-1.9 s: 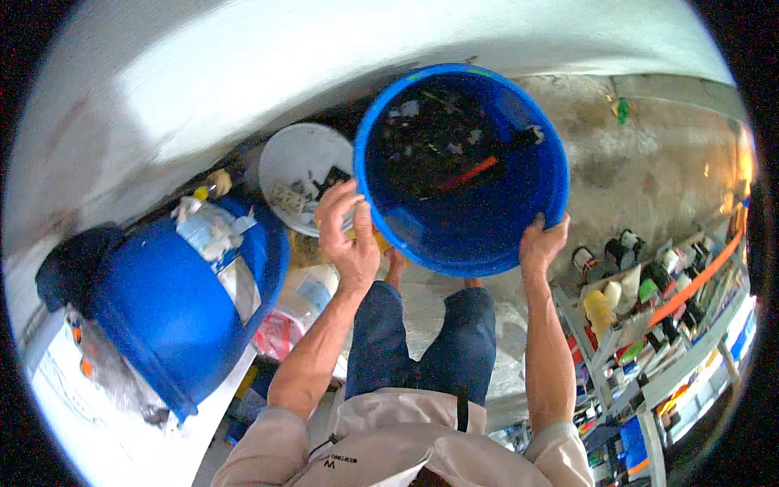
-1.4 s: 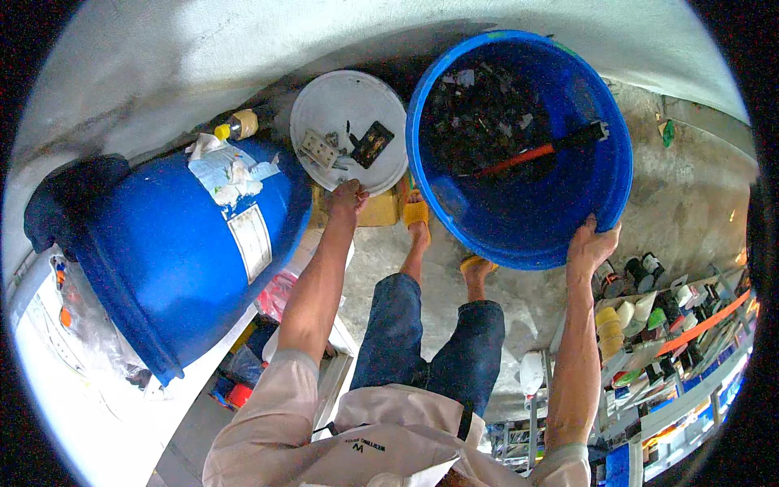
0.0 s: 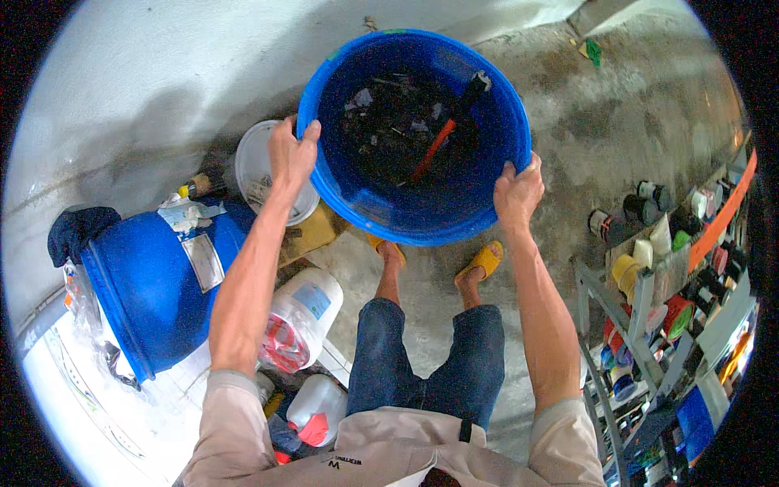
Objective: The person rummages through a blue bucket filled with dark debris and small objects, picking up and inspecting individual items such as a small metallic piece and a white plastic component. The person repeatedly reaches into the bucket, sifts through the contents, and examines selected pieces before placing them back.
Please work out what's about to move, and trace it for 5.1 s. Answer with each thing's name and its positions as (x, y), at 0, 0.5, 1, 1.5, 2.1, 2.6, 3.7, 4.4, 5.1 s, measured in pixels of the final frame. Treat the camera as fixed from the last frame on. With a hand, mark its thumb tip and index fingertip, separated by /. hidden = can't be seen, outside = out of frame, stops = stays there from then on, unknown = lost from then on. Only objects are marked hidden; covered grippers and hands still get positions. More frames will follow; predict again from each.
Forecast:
blue plastic bucket with dark debris: (414, 138) (456, 211) (464, 227) (457, 240) (463, 246) (462, 261) (451, 267) (449, 269) (438, 320)
left hand: (314, 125)/(304, 127) (381, 229)/(358, 221) (425, 307)/(414, 289) (397, 272)/(379, 261) (398, 259)/(383, 241) (407, 277)/(392, 257) (405, 288)/(393, 272) (436, 310)/(429, 283) (425, 314)/(427, 292)
right hand: (509, 167)/(524, 152) (512, 263)/(521, 258) (509, 280)/(514, 278) (503, 277)/(508, 269) (512, 266)/(520, 257) (513, 271)/(519, 261) (509, 281)/(513, 275) (503, 284)/(512, 276) (481, 300)/(488, 289)

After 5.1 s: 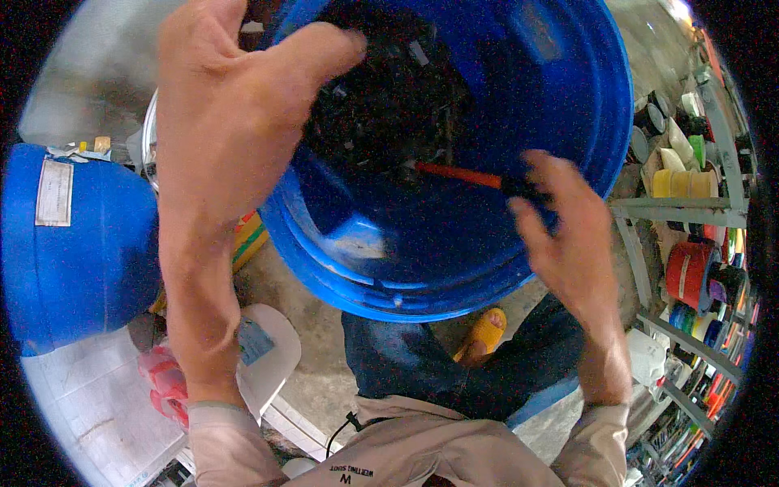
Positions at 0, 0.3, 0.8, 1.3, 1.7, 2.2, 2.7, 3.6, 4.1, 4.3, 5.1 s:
blue plastic bucket with dark debris: (446, 141) (454, 144) (438, 127) (437, 109) (443, 109) (473, 131) (471, 133) (466, 125) (468, 118) (466, 115) (457, 119)
left hand: (369, 36)/outside (427, 66)/outside (371, 64)/outside (375, 68)/outside (375, 83)/outside (348, 77)/outside (323, 69)/outside (323, 63)/outside (327, 64)/outside (328, 62)/outside (336, 62)/outside
right hand: (529, 201)/(535, 157) (423, 131)/(414, 89) (401, 110)/(401, 83) (370, 126)/(368, 103) (367, 130)/(365, 111) (399, 128)/(392, 111) (456, 185)/(452, 166) (460, 188)/(449, 170) (463, 184)/(453, 168) (461, 181)/(451, 166) (452, 191)/(441, 172)

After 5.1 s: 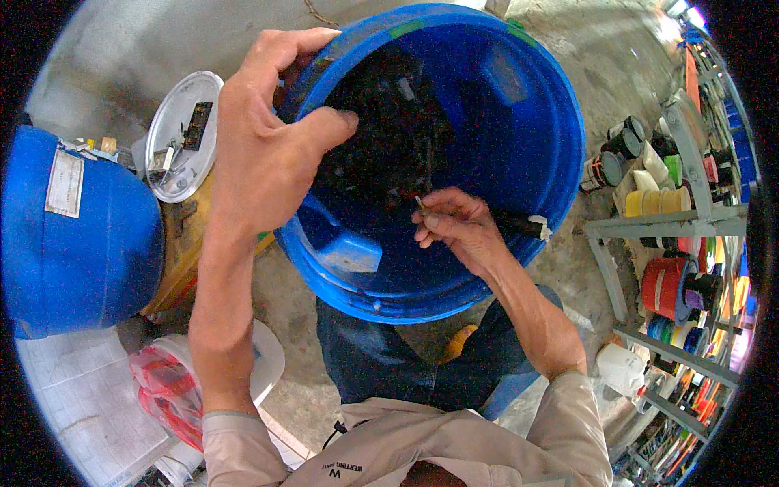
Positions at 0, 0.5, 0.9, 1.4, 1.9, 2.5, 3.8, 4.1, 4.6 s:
blue plastic bucket with dark debris: (430, 163) (429, 167) (428, 168) (428, 165) (426, 164) (424, 164) (425, 176) (419, 179) (415, 183)
left hand: (345, 117)/(343, 46) (342, 120)/(340, 54) (343, 126)/(346, 52) (346, 120)/(347, 47) (342, 123)/(345, 49) (342, 119)/(347, 48) (343, 121)/(335, 45) (329, 120)/(328, 52) (374, 128)/(354, 37)
right hand: (430, 219)/(422, 202) (432, 216)/(416, 203) (438, 213)/(422, 198) (439, 210)/(421, 196) (437, 212)/(420, 197) (425, 217)/(420, 205) (407, 240)/(406, 231) (406, 242)/(404, 232) (405, 243)/(400, 232)

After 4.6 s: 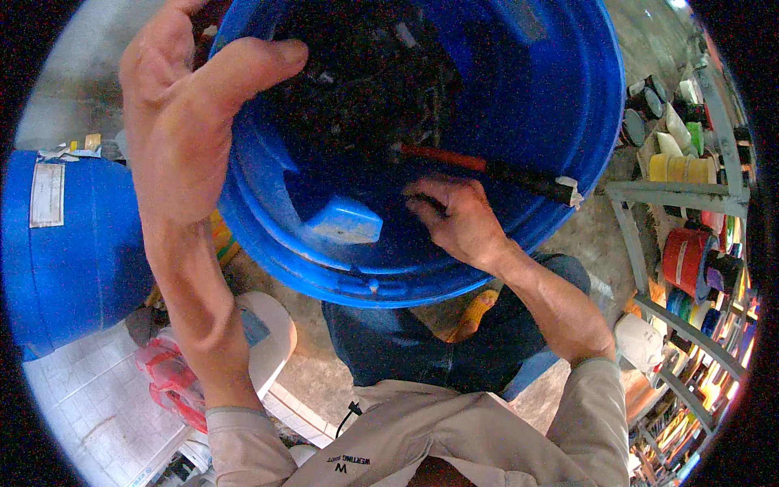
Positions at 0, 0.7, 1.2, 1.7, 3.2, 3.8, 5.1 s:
blue plastic bucket with dark debris: (420, 128) (410, 133) (390, 155) (380, 169) (433, 88) (427, 87) (412, 97)
left hand: (346, 47)/outside (346, 51)/outside (310, 66)/outside (318, 53)/outside (312, 95)/outside (297, 103)/outside (284, 111)/outside
right hand: (415, 207)/(409, 194) (417, 206)/(410, 196) (428, 212)/(416, 198) (427, 198)/(416, 184) (399, 79)/(401, 71) (367, 111)/(366, 100) (345, 183)/(338, 169)

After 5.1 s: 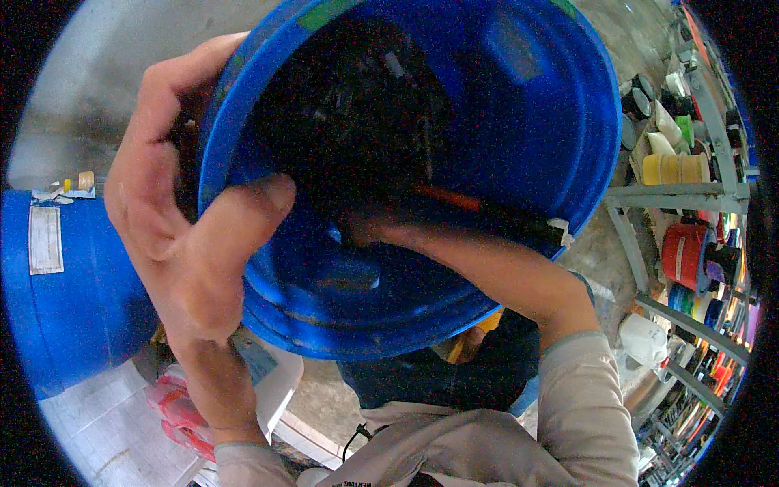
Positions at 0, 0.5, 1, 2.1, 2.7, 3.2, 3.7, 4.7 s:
blue plastic bucket with dark debris: (409, 164) (410, 166) (401, 170) (409, 144) (405, 137) (411, 129) (428, 141) (396, 163)
left hand: (278, 196)/(237, 48) (273, 187)/(233, 42) (241, 154)/(214, 38) (274, 61)/outside (265, 47)/outside (257, 136)/(233, 38) (330, 227)/(265, 102) (267, 171)/(224, 66)
right hand: (342, 217)/(333, 203) (345, 198)/(335, 183) (343, 199)/(333, 184) (533, 227)/(541, 202) (540, 211)/(541, 191) (407, 136)/(403, 104) (395, 97)/(396, 85) (462, 114)/(409, 112)

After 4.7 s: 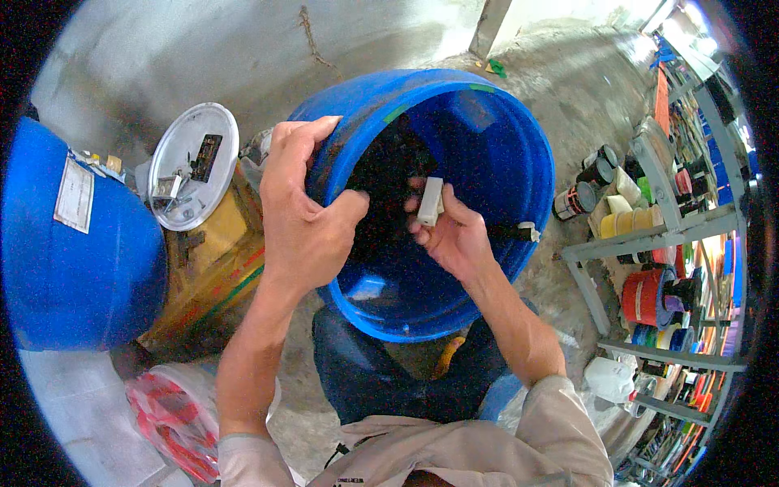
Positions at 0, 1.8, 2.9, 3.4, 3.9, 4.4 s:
blue plastic bucket with dark debris: (424, 202) (437, 194) (428, 186) stops
white plastic component: (430, 201) (423, 216) (399, 244) (397, 247) (397, 250) (394, 261)
left hand: (349, 195)/(339, 127) (343, 188)/(333, 121) (343, 181)/(331, 113) stops
right hand: (452, 183)/(417, 178) (418, 237)/(418, 196) (401, 260)/(390, 232) (399, 260)/(390, 245) (398, 263)/(391, 248) (403, 276)/(387, 251)

